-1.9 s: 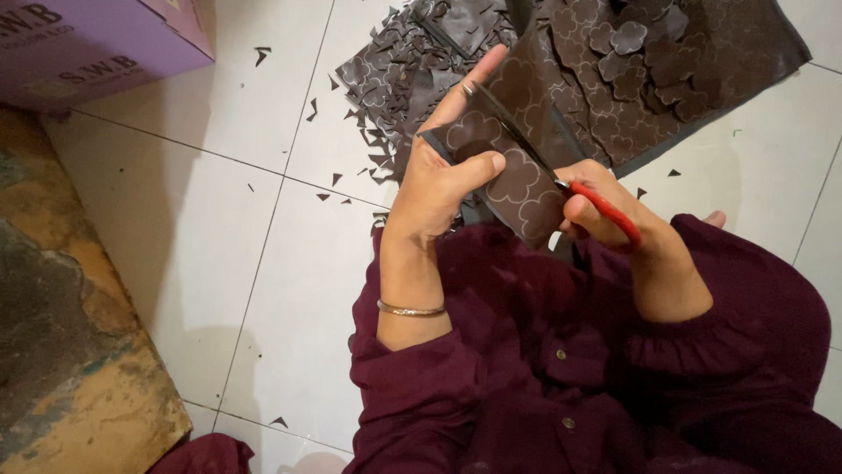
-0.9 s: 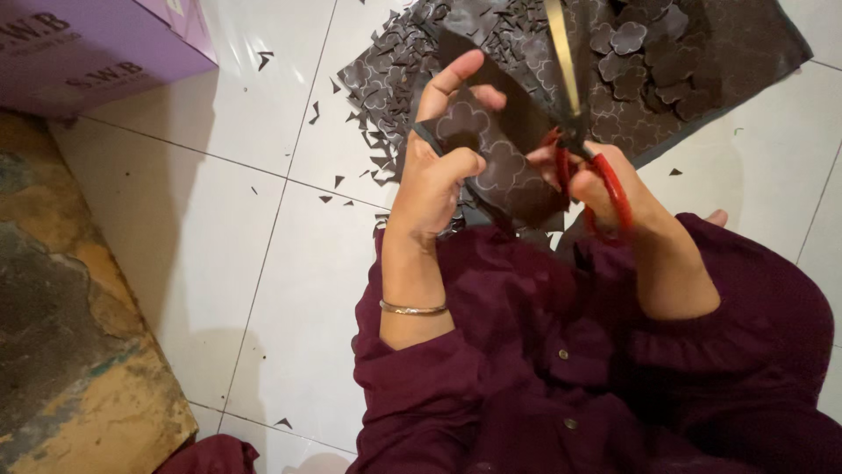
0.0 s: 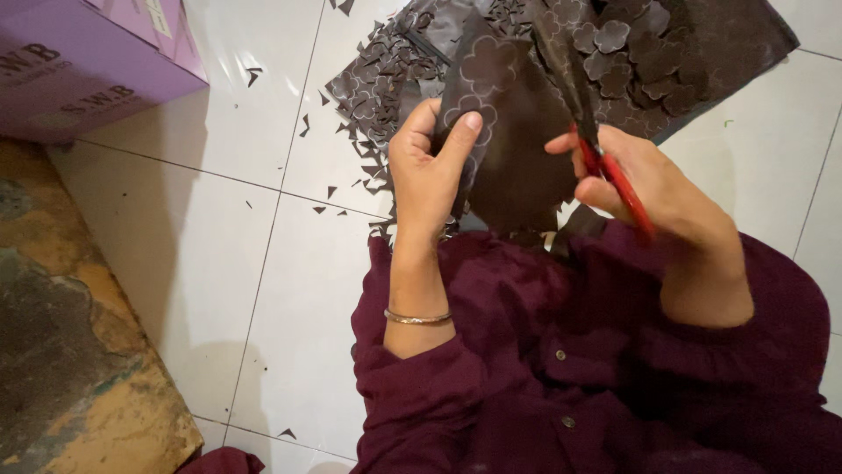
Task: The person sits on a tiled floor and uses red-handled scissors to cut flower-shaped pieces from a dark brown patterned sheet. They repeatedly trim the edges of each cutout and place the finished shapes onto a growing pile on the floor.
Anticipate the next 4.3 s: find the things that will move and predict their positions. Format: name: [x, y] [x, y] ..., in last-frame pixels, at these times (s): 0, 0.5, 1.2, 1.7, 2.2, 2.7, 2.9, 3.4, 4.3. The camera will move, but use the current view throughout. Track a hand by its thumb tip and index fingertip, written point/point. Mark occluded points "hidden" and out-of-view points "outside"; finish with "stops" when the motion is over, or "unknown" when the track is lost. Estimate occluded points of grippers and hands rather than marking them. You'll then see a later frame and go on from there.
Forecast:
red-handled scissors: [591, 145] [573, 162] [552, 173] [549, 172] [548, 167] [549, 165] [548, 163] [591, 111] [542, 159]
dark brown flower-patterned piece: [474, 105] [469, 99] [489, 124] [488, 125] [485, 125] [480, 133] [480, 133] [530, 156] [469, 101]
left hand: [475, 117]/[475, 108] [470, 113]/[471, 111] [497, 129]/[488, 147] [495, 131]/[491, 146] [494, 127]/[488, 140] [493, 124]/[489, 139] [493, 126]/[487, 139] [522, 151]/[529, 130] [462, 119]/[464, 121]
right hand: [573, 194]/[560, 154] [571, 214]/[556, 180] [565, 218]/[529, 198] [568, 209]/[544, 211] [569, 207]/[558, 213] [573, 207]/[567, 215] [567, 202]/[572, 214] [557, 153]/[566, 174] [541, 203]/[526, 189]

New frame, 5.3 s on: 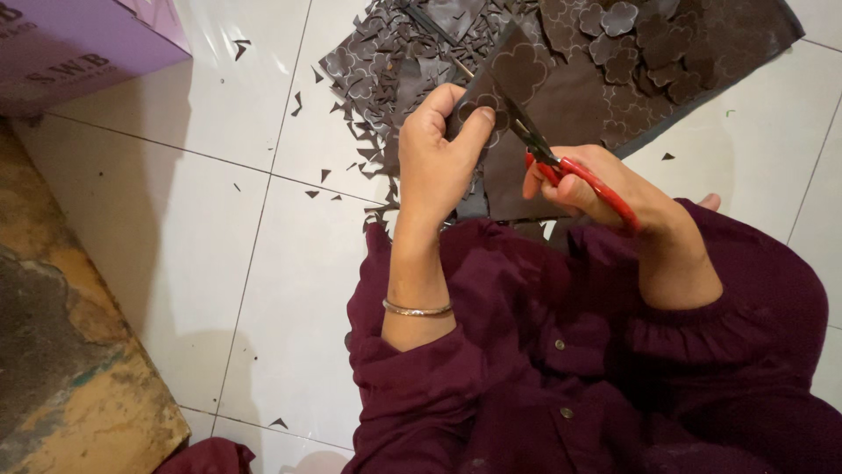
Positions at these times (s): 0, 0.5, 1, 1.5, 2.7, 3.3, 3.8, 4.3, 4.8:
red-handled scissors: [542, 153] [544, 152] [541, 151] [541, 153] [570, 109] [606, 95] [528, 149] stops
dark brown flower-patterned piece: [487, 103] [482, 106] [480, 107] [478, 113] [517, 135] [507, 98] [467, 79] [474, 85] [469, 93]
left hand: [485, 108]/[482, 118] [486, 107]/[484, 116] [484, 108]/[482, 115] [485, 111]/[484, 116] [504, 136]/[521, 121] [500, 119]/[492, 90] [471, 97]/[431, 58] [489, 101]/[443, 56] [490, 101]/[444, 56]
right hand: [562, 186]/[540, 197] [569, 181]/[547, 201] [566, 181]/[556, 205] [550, 177]/[557, 207] [553, 142]/[544, 157] [568, 118]/[556, 117] [519, 187]/[507, 163] [533, 178]/[513, 176] [549, 178]/[537, 191]

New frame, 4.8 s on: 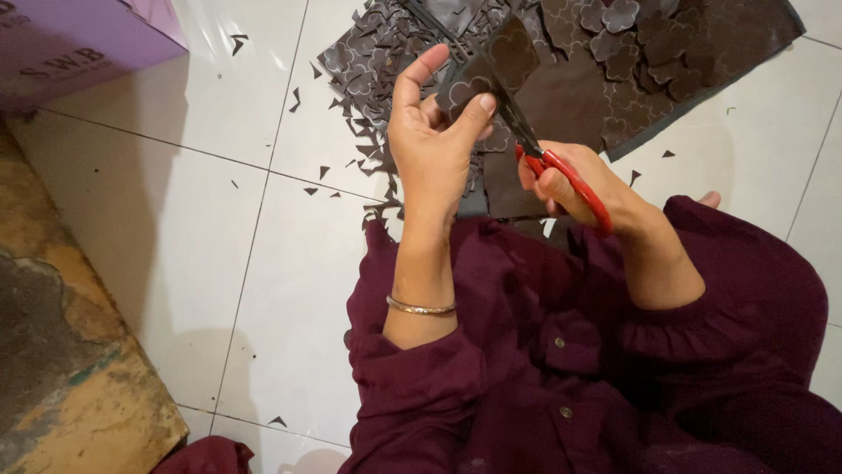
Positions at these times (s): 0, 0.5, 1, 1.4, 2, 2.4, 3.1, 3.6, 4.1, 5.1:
dark brown flower-patterned piece: [468, 90] [465, 91] [463, 91] [476, 88] [490, 88] [489, 87] [484, 90] [478, 86] [480, 85] [489, 107]
left hand: [490, 98]/[443, 52] [486, 98]/[444, 54] [483, 99]/[447, 69] [493, 99]/[484, 92] [504, 103]/[498, 95] [504, 103]/[498, 93] [501, 105]/[490, 97] [498, 100]/[487, 91] [496, 97]/[486, 90] [497, 110]/[498, 112]
right hand: [550, 176]/[536, 189] [551, 175]/[554, 190] [544, 169]/[545, 189] [540, 184]/[511, 158] [546, 177]/[510, 164] [568, 176]/[520, 175] [589, 183]/[541, 194] [532, 166]/[535, 191] [535, 158]/[537, 189] [567, 190]/[512, 175]

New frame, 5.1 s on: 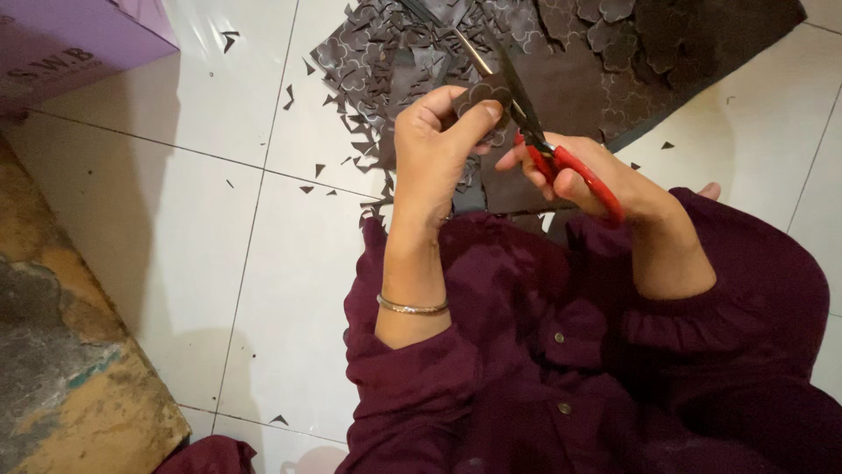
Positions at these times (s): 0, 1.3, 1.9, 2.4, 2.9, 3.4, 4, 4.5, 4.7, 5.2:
red-handled scissors: [534, 136] [537, 139] [540, 140] [531, 137] [587, 85] [559, 104] [532, 130] stops
dark brown flower-patterned piece: [485, 101] [472, 96] [469, 94] [471, 98] [518, 120] [496, 94] [483, 91] [486, 92] stops
left hand: [493, 104]/[494, 106] [487, 96]/[486, 103] [487, 98]/[482, 108] [491, 98]/[484, 112] [514, 140]/[515, 111] [499, 99]/[495, 93] [485, 91]/[483, 89] [491, 89]/[484, 87] stops
right hand: [565, 184]/[509, 169] [570, 188]/[522, 183] [577, 178]/[539, 191] [574, 172]/[544, 193] [547, 131]/[547, 123] [552, 135]/[527, 135] [538, 172]/[510, 161] [558, 157]/[519, 178] [562, 156]/[514, 179] [575, 158]/[523, 182]

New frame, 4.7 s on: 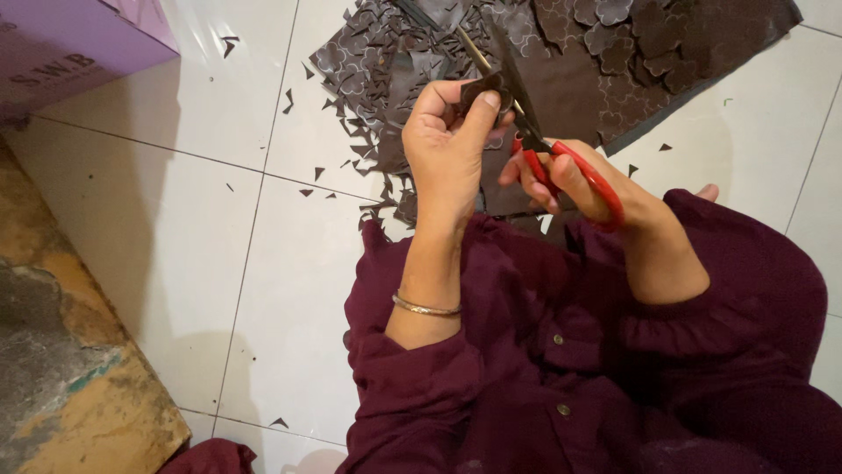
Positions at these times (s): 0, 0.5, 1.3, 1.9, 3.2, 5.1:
red-handled scissors: [530, 133] [532, 132] [540, 128] [536, 131] [556, 112] [622, 84]
dark brown flower-patterned piece: [484, 95] [489, 96] [480, 91] [485, 92] [503, 104] hidden
left hand: [490, 95]/[484, 91] [495, 95]/[488, 92] [485, 98]/[487, 82] [496, 103]/[492, 93] [486, 104]/[499, 99] unknown
right hand: [560, 159]/[512, 182] [573, 161]/[521, 185] [552, 162]/[513, 156] [553, 163]/[514, 167] [537, 150]/[531, 144] [584, 71]/[586, 93]

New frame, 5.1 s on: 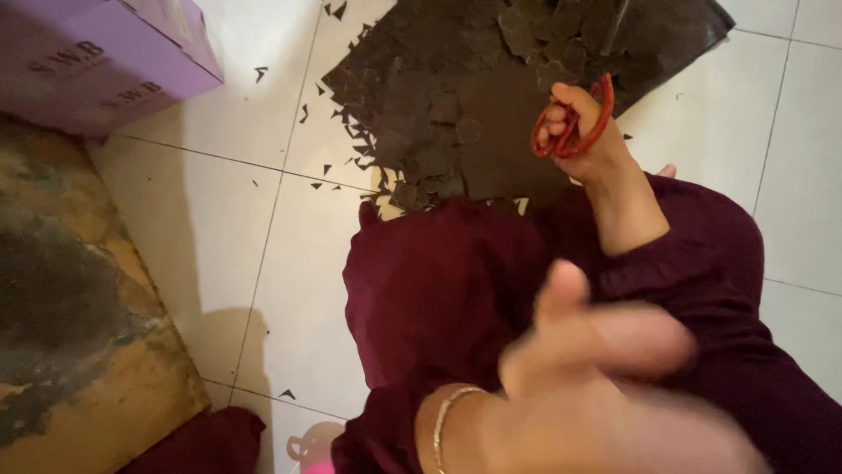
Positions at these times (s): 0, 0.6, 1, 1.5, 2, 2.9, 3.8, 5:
red-handled scissors: [595, 95] [534, 88] [539, 78] [499, 135] [500, 131] [502, 134] [504, 134] [631, 51]
dark brown flower-patterned piece: hidden [506, 123] [476, 117] [462, 115] [460, 114] [460, 114] [460, 114] [448, 114]
right hand: [560, 86]/[564, 105] [524, 128]/[539, 133] [522, 101]/[510, 119] [490, 152]/[514, 175] [497, 140]/[503, 179] [498, 140]/[498, 178] [503, 142]/[504, 177] [613, 38]/[607, 44]

